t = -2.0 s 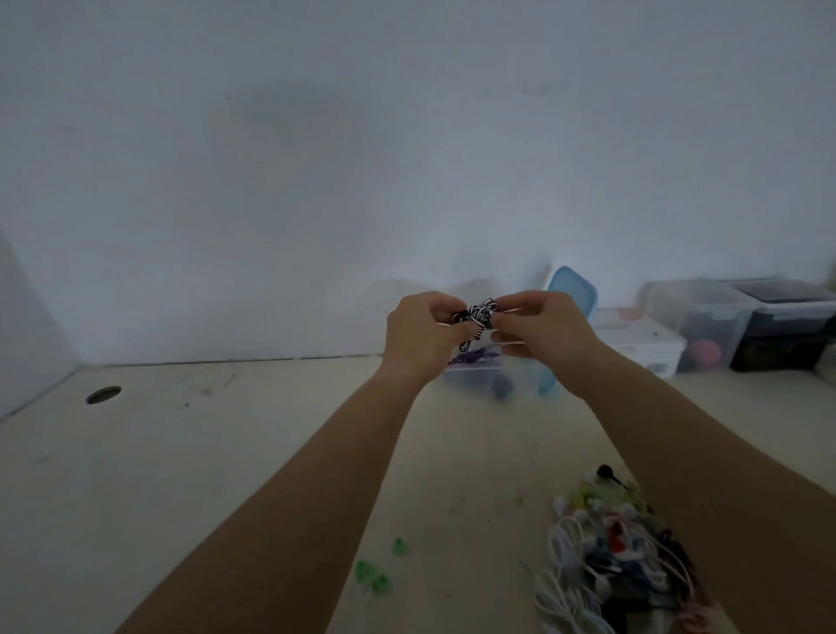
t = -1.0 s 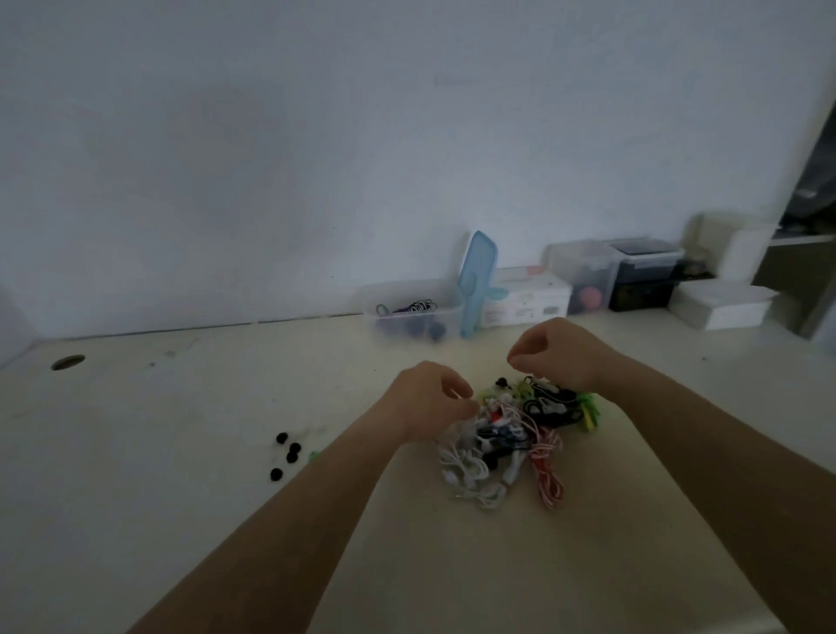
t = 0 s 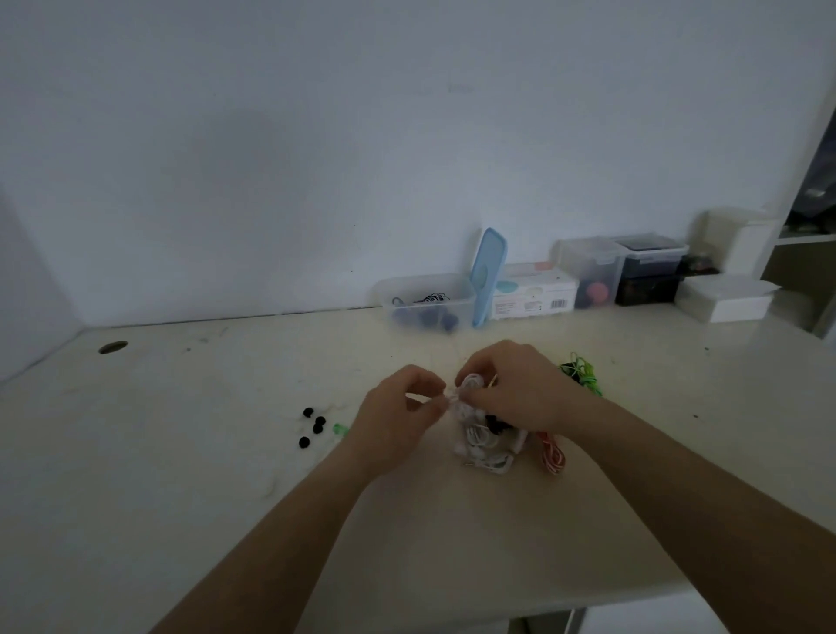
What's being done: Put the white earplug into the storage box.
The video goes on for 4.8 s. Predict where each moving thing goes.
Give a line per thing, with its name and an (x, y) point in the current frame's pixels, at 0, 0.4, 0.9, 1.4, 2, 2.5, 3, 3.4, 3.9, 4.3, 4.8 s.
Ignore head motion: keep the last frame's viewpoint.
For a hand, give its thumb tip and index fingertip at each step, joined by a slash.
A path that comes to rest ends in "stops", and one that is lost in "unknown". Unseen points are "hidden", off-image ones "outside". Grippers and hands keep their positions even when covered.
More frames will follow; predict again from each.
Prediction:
white earphones: (470, 393) (465, 337) (440, 332) (426, 384) (391, 406) (421, 420) stops
left hand: (444, 398)/(444, 388) (477, 407)/(477, 381) (418, 379)/(422, 368) (379, 378)/(376, 361) (368, 369)/(366, 368) (352, 435)/(335, 437) (361, 384)/(355, 368) (366, 383)/(359, 363) stops
right hand: (462, 387)/(456, 390) (473, 303)/(468, 338) (446, 298)/(442, 332) (427, 356)/(432, 373) (381, 364)/(378, 359) (391, 371)/(385, 366) (382, 373)/(379, 366) (375, 374)/(374, 371) (381, 370)/(380, 366) (381, 370)/(379, 368) (383, 376)/(378, 370)

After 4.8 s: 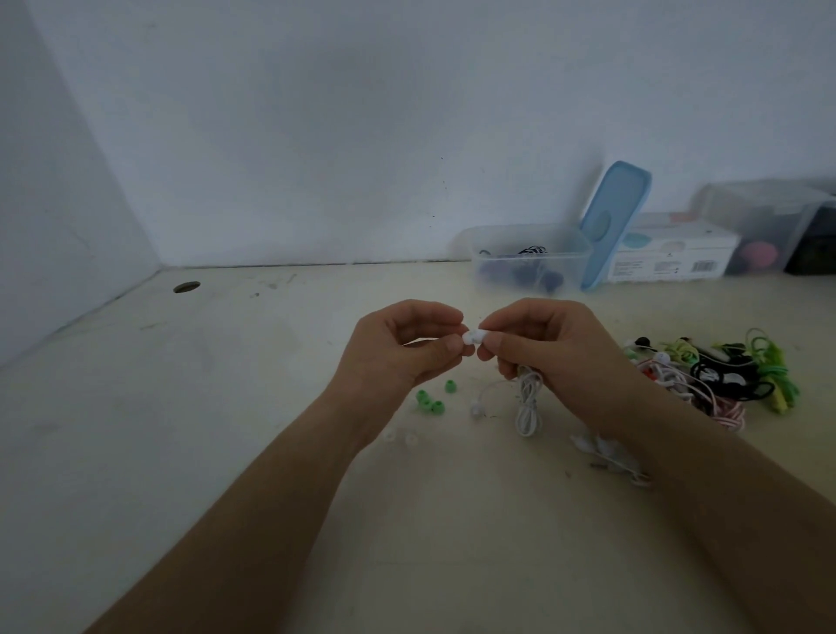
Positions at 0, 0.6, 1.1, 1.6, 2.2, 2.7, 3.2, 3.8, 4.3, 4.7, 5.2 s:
white ear tip: (469, 337) (471, 346) (497, 321) hidden hidden hidden hidden hidden hidden hidden hidden
white ear tip: hidden hidden hidden hidden hidden (422, 436) (439, 358) (442, 340) (454, 345) (455, 349) (460, 360)
left hand: (460, 345)/(460, 322) (468, 351)/(466, 331) (489, 368)/(479, 361) (474, 371)/(478, 358) (467, 345)/(460, 332) (429, 449)/(417, 427) (443, 358)/(432, 364) (441, 352)/(441, 331) (453, 362)/(453, 337) (444, 357)/(453, 338) (460, 369)/(458, 349)
right hand: (486, 339)/(477, 331) (486, 348)/(476, 341) (502, 328)/(496, 326) (505, 334)/(494, 329) (480, 344)/(469, 344) (481, 339)/(467, 340) (476, 342)/(465, 336) (475, 347)/(470, 339) (472, 348)/(467, 338) (475, 349)/(467, 340) (475, 362)/(467, 350)

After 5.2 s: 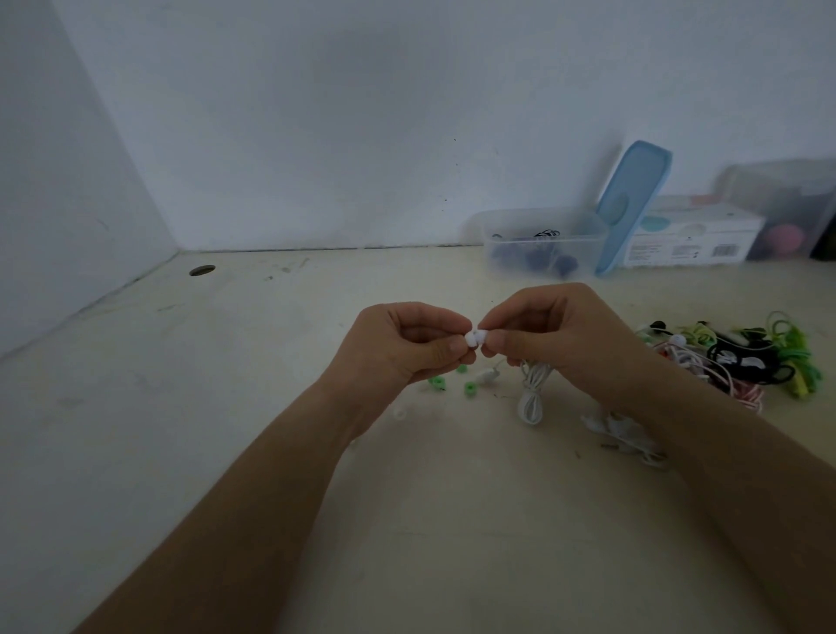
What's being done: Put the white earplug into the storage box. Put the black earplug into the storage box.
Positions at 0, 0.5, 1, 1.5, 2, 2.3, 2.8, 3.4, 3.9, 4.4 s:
white earphones: (530, 392) (530, 387) (538, 346) (550, 230) hidden hidden hidden hidden hidden hidden
black earphones: hidden hidden hidden hidden hidden hidden hidden (741, 327) (706, 259) (665, 226)
white ear tip: (472, 339) (478, 325) (513, 275) hidden hidden hidden hidden hidden hidden hidden
pile of tangled colorful earphones: (716, 362) (716, 362) (716, 362) (716, 362) (716, 362) (716, 362) (716, 362) outside outside (798, 326)
left hand: (471, 346)/(469, 327) (458, 334)/(471, 318) (545, 378)/(524, 332) (510, 232)/(511, 230) (527, 202)/(519, 196) (494, 194)/(503, 198) (618, 336)/(610, 328) (716, 374)/(695, 336) (669, 348)/(666, 346) (664, 334)/(624, 336)
right hand: (486, 340)/(479, 329) (489, 327)/(483, 317) (526, 285)/(507, 279) (569, 171)/(575, 157) (538, 191)/(533, 183) (561, 189)/(545, 190) (665, 290)/(661, 286) (738, 303)/(734, 303) (737, 219)/(730, 225) (696, 190)/(694, 194)

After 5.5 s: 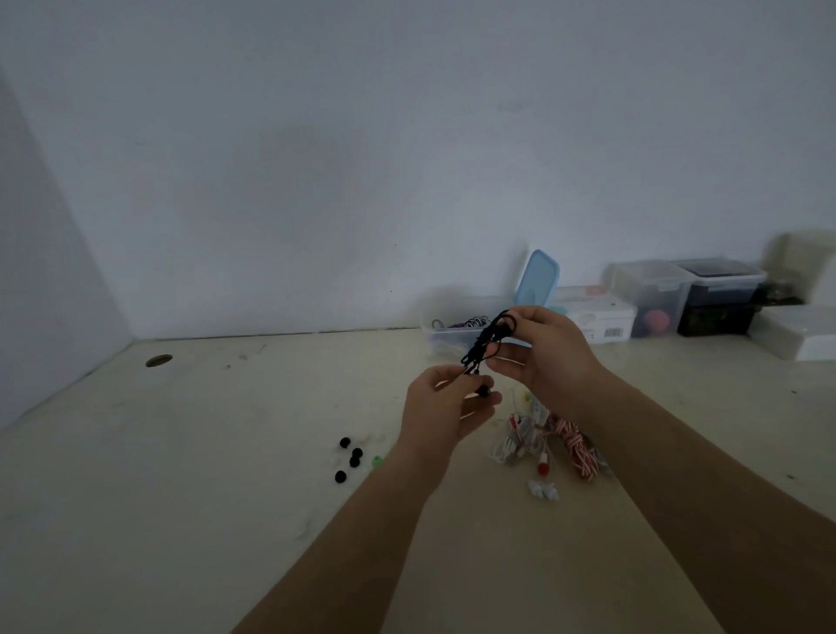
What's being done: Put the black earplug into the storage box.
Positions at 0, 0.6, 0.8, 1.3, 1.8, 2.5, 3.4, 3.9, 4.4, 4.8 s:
black earphones: (487, 342) (478, 426) (475, 442) (501, 452) (485, 453) (472, 449) (466, 447) stops
black ear tip: (345, 442) (345, 442) (345, 442) (345, 442) (345, 443) (383, 402) (427, 406) stops
left hand: (479, 380)/(478, 377) (441, 415)/(447, 398) (457, 426)/(460, 407) (435, 433)/(424, 424) (341, 439)/(347, 435) (385, 400)/(380, 397) (422, 413)/(427, 395) stops
right hand: (504, 323)/(501, 321) (483, 379)/(465, 392) (440, 405)/(443, 400) (462, 391)/(455, 395) (443, 390)/(431, 390) (436, 402)/(430, 398) (444, 391)/(436, 388) stops

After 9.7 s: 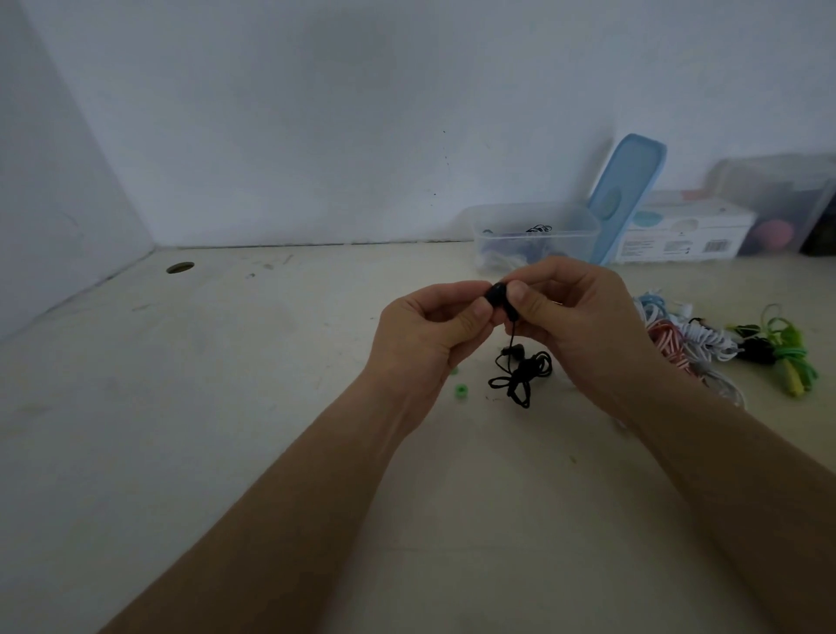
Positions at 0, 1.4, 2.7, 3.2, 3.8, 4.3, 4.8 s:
right hand: (507, 289)/(501, 286) (514, 290)/(504, 289) (517, 291)/(508, 292) (514, 292)/(505, 295) (521, 279)/(506, 272) stops

